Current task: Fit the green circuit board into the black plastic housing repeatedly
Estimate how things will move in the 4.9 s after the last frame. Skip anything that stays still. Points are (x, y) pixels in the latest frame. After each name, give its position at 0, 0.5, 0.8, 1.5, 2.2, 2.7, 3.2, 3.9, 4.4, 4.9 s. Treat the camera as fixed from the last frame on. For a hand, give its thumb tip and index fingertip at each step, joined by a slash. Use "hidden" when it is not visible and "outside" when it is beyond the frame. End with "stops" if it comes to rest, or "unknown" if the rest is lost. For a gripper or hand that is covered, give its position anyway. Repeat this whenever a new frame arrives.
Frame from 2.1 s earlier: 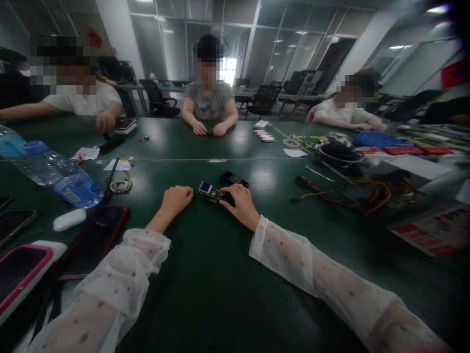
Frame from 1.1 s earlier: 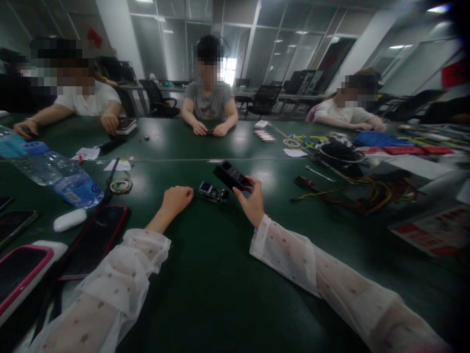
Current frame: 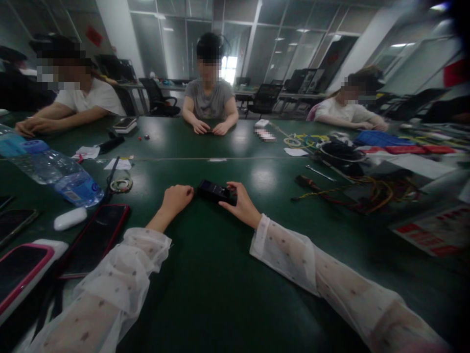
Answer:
black plastic housing: (217, 193) (217, 193) (218, 192) (218, 192) (218, 193) (218, 192) (218, 193) (219, 191) (235, 177) (237, 179)
right hand: (221, 203)/(227, 183) (220, 203)/(223, 187) (221, 202)/(224, 187) (221, 202)/(224, 188) (222, 201)/(223, 186) (222, 201)/(225, 186) (222, 201)/(223, 185) (223, 200)/(228, 186) (236, 186)/(248, 177) unknown

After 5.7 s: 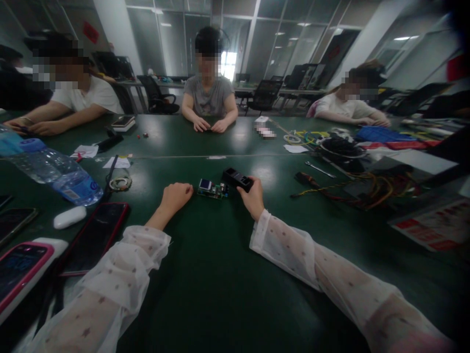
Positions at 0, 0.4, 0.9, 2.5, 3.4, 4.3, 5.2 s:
black plastic housing: (238, 180) (232, 173) (217, 183) (217, 188) (240, 179) (237, 179) (217, 184)
right hand: (239, 186)/(247, 176) (235, 185)/(244, 171) (224, 193)/(228, 176) (222, 197)/(226, 182) (242, 186)/(251, 174) (238, 184)/(246, 174) (225, 193)/(227, 176)

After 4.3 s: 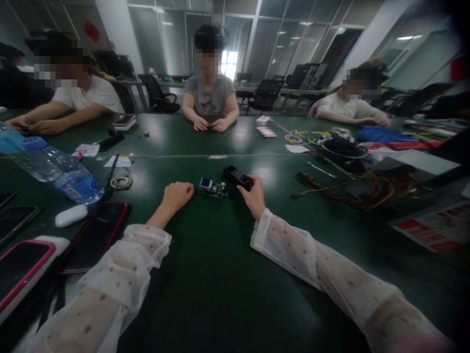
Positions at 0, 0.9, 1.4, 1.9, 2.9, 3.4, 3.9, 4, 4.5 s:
black plastic housing: (238, 178) (218, 183) (215, 186) (217, 188) (218, 186) (236, 173) (242, 179) stops
right hand: (238, 184)/(247, 173) (226, 192)/(228, 175) (225, 192)/(230, 174) (222, 197)/(224, 178) (223, 195)/(227, 180) (237, 183)/(247, 172) (243, 186)/(252, 175) stops

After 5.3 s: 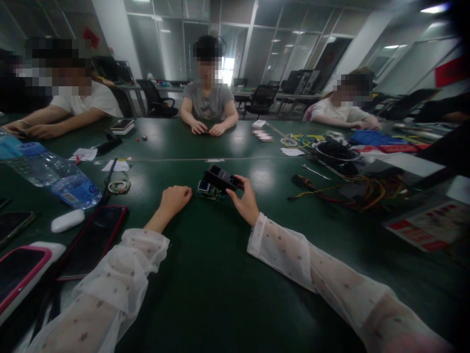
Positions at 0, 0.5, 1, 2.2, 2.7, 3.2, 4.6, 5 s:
black plastic housing: (222, 179) (216, 187) (212, 189) (216, 190) (227, 176) (241, 180) (231, 178) (220, 181)
right hand: (227, 189)/(234, 176) (222, 195)/(226, 180) (224, 192)/(230, 178) (221, 198)/(224, 184) (230, 188)/(240, 176) (241, 186)/(251, 178) (234, 185)/(242, 175) (227, 190)/(233, 177)

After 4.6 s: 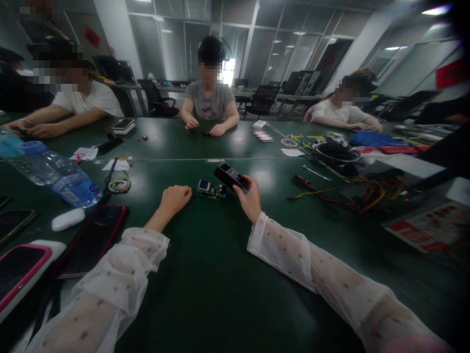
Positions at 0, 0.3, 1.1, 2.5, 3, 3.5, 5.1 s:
black plastic housing: (231, 178) (221, 181) (212, 188) (214, 192) (215, 192) (214, 192) (225, 179)
right hand: (235, 186)/(243, 176) (227, 190)/(234, 177) (221, 196)/(226, 180) (220, 200)/(220, 186) (220, 200)/(219, 185) (220, 200)/(220, 185) (227, 189)/(235, 177)

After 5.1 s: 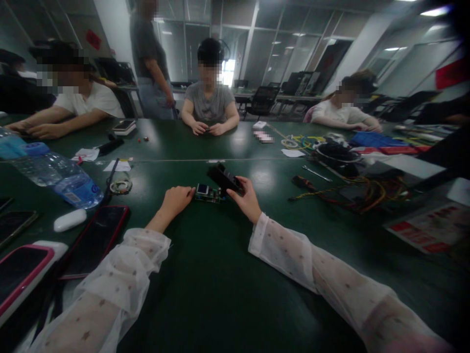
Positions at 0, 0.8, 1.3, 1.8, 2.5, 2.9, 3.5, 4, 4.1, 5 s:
black plastic housing: (225, 179) (235, 183) (235, 184) (235, 183) (216, 190) (212, 192) stops
right hand: (228, 190)/(236, 178) (236, 189)/(248, 177) (236, 190)/(245, 179) (236, 187)/(244, 179) (222, 198)/(225, 182) (220, 199)/(224, 184) (219, 202)/(220, 188) stops

